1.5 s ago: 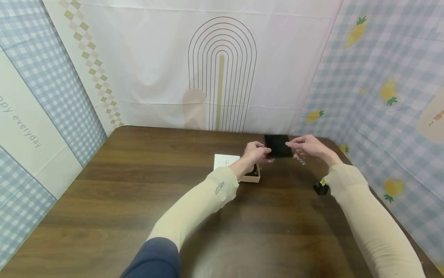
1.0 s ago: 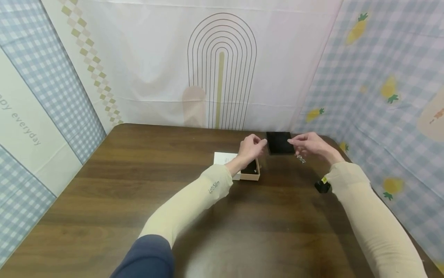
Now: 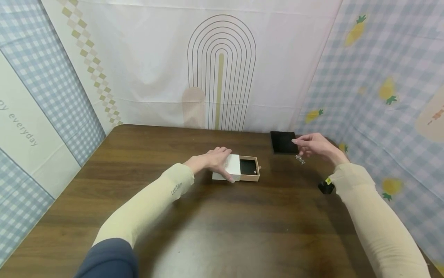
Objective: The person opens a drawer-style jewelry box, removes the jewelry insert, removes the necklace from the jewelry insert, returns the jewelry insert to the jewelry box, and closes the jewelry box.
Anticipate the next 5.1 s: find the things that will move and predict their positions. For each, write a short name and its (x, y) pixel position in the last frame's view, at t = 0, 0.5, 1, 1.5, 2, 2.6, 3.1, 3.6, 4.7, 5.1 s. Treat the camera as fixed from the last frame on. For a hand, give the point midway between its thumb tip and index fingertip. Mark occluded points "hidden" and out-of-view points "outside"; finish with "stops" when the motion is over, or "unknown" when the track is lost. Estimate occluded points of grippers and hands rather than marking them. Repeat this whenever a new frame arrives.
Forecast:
black foam jewelry insert: (284, 142) (285, 142) (283, 142) (281, 144) (278, 145) (274, 147) (270, 151) (268, 152) (266, 155) (266, 156)
right hand: (295, 143) (296, 142) (294, 143) (292, 145) (289, 146) (285, 148) (281, 151) (279, 153) (278, 155) (278, 156)

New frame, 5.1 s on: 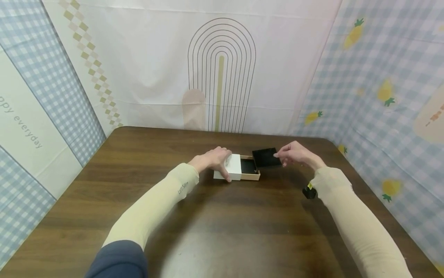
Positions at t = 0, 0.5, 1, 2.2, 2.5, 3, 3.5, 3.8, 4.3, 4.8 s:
black foam jewelry insert: (266, 158) (265, 159) (264, 160) (260, 160) (259, 160) (257, 161) (256, 162) (255, 162) (253, 163) (252, 163)
right hand: (277, 158) (277, 158) (277, 159) (272, 158) (270, 159) (268, 159) (266, 161) (266, 161) (264, 162) (262, 163)

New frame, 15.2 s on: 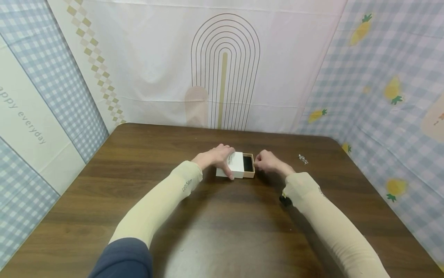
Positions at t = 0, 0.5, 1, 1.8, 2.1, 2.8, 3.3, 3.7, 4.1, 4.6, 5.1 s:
right hand: (259, 166) (258, 167) (256, 167) (255, 166) (254, 166) (253, 166) stops

